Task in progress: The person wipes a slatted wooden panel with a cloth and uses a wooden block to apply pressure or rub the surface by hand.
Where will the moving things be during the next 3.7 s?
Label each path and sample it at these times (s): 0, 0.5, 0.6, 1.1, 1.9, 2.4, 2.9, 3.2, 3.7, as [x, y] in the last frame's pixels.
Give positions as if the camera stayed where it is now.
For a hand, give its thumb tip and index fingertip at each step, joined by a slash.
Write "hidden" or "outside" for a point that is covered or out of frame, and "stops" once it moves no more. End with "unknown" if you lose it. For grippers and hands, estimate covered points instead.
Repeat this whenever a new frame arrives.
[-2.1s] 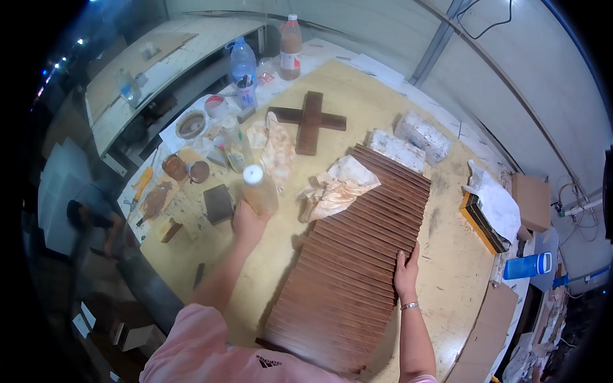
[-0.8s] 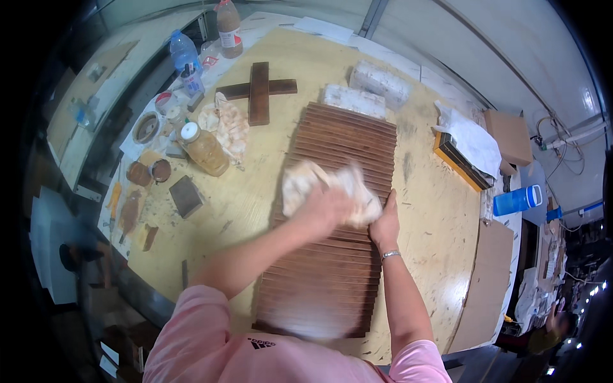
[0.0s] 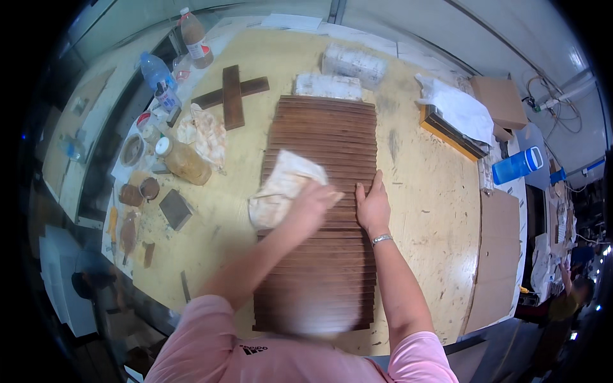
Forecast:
stained white wiping cloth: [285, 190] [277, 178] [303, 178] [275, 160] [299, 149] [305, 156] [311, 157] [323, 155] [345, 167]
left hand: [317, 209]/[336, 194] [310, 182]/[326, 170] [330, 191]/[345, 178] [307, 162]/[315, 146] [314, 164]/[326, 151] [323, 172]/[337, 163] [343, 168]/[356, 164] [351, 170]/[363, 167] [360, 171]/[371, 159]
right hand: [359, 185]/[382, 172] [360, 186]/[383, 172] [358, 186]/[380, 171] [354, 167]/[368, 144] [353, 165]/[363, 144] [350, 165]/[361, 143] [351, 185]/[372, 164] [350, 186]/[365, 167] [361, 182]/[369, 164]

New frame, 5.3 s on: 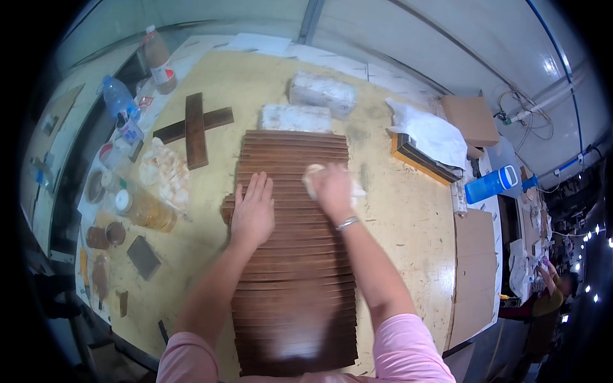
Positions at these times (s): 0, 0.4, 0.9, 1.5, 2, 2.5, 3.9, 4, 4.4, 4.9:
stained white wiping cloth: [329, 184] [309, 170] [302, 163] [327, 205] [334, 225] [362, 240] [306, 227] [350, 239] [303, 229] [299, 213]
left hand: [270, 201]/[266, 178] [269, 201]/[265, 180] [270, 201]/[266, 179] [269, 200]/[265, 178] [270, 198]/[266, 177] [232, 199]/[218, 188] [239, 192]/[236, 171] [240, 191]/[237, 171] [288, 207]/[289, 185] [288, 217]/[297, 198]
right hand: [314, 178]/[321, 179] [288, 168]/[296, 171] [285, 161]/[287, 154] [306, 208]/[302, 206] [308, 235]/[302, 232] [368, 223]/[369, 212] [272, 234]/[276, 234] [313, 226]/[315, 226] [312, 212]/[315, 208] [301, 247]/[322, 220]

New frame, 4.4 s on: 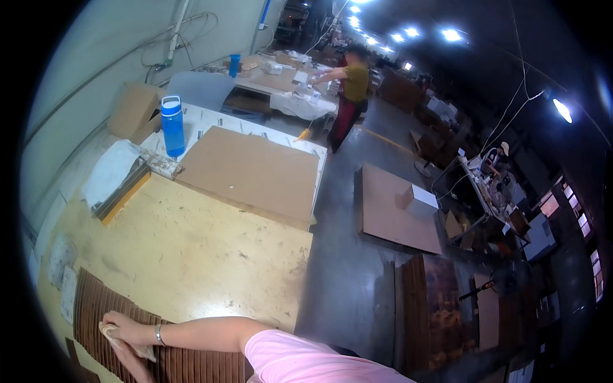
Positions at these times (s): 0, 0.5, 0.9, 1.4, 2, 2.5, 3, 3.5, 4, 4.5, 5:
stained white wiping cloth: [123, 339] [127, 329] [116, 367] outside [152, 356] [151, 351] outside [186, 366] outside outside [194, 363]
left hand: [111, 340]/[103, 329] [129, 339]/[116, 326] [123, 372]/[118, 363] outside [163, 364]/[148, 346] [156, 371]/[146, 354] outside outside/[202, 373] outside outside [209, 365]/[193, 350]
right hand: [110, 327]/[110, 324] [144, 342]/[129, 317] [147, 333]/[131, 309] [146, 330]/[129, 308] [175, 359]/[149, 330] [169, 358]/[146, 331] [175, 352]/[152, 326] [186, 339]/[166, 328] [210, 344]/[176, 312] [245, 361]/[204, 329] [247, 364]/[206, 329]

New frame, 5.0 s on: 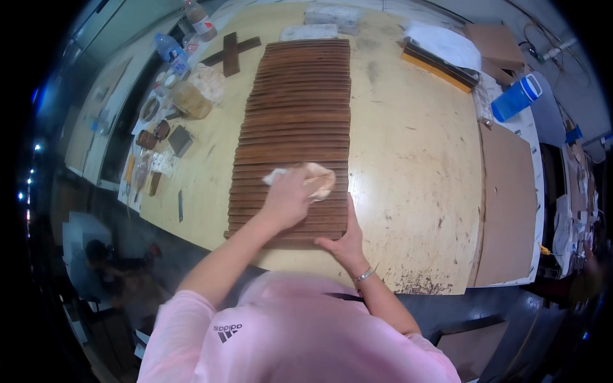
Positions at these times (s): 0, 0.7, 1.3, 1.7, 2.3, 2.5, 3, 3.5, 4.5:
stained white wiping cloth: [305, 181] [298, 183] [271, 183] [229, 205] [241, 184] [207, 186] [226, 178] [216, 189] [211, 190]
left hand: [305, 197]/[321, 180] [300, 201]/[320, 189] [275, 199]/[292, 190] [230, 203]/[236, 198] [253, 197]/[268, 184] [215, 192]/[220, 186] [239, 188]/[236, 185] [237, 187]/[234, 184] [148, 186]/[146, 183]
right hand: [313, 240]/[349, 194] [312, 239]/[348, 194] [320, 234]/[353, 194] [336, 203]/[353, 177] [295, 242]/[307, 190] [292, 245]/[305, 192] [294, 245]/[307, 191] [293, 244]/[306, 192] [301, 243]/[311, 192]

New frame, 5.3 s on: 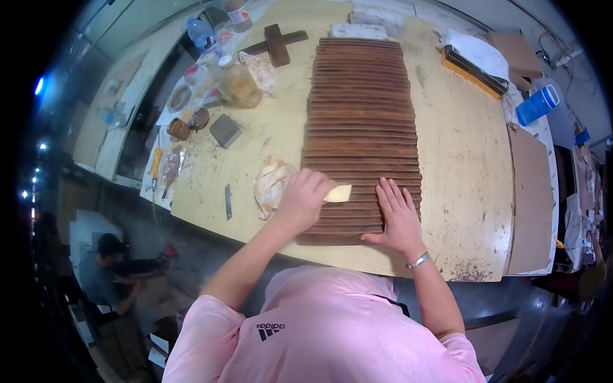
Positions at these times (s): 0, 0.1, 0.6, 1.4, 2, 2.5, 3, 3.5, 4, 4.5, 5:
small yellow and brown rubbing block: [335, 193] [312, 193] [295, 188] [358, 189] [370, 190] [369, 190] [341, 190] [308, 191] [371, 215] [323, 225] [416, 222]
left hand: [315, 199]/[328, 184] [298, 198]/[309, 185] [283, 197]/[294, 184] [343, 199]/[352, 183] [344, 198]/[358, 185] [340, 196]/[353, 181] [318, 198]/[331, 182] [297, 199]/[306, 184] [350, 225]/[360, 207] [307, 230]/[315, 217] [396, 227]/[405, 214]
right hand: [365, 235]/[380, 185] [364, 235]/[381, 185] [362, 235]/[379, 186] [389, 244]/[421, 198] [382, 237]/[415, 195] [381, 237]/[413, 195] [384, 234]/[416, 194] [385, 234]/[416, 195] [388, 233]/[417, 194] stops

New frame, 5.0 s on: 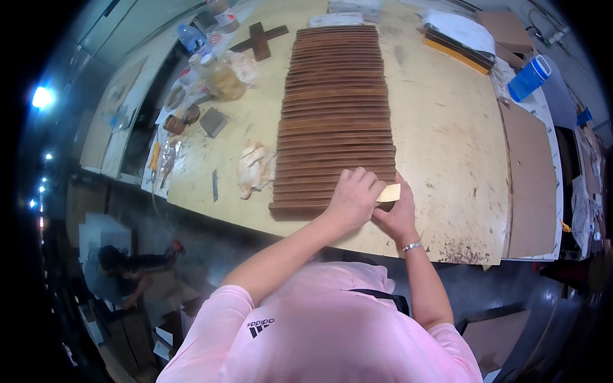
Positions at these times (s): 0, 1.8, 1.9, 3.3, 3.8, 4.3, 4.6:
small yellow and brown rubbing block: [387, 193] [256, 176] [257, 176] [322, 75] [279, 91] [212, 150] [194, 173]
left hand: [370, 202]/[378, 188] [260, 182]/[251, 171] [259, 181]/[251, 170] [317, 86]/[318, 70] [278, 94]/[275, 89] [204, 149]/[209, 150] [187, 177]/[186, 177]
right hand: [369, 210]/[395, 172] [369, 218]/[393, 177] [369, 219]/[393, 177] [368, 219]/[385, 184] [367, 220]/[388, 185] [370, 225]/[389, 187] [373, 229]/[393, 186]

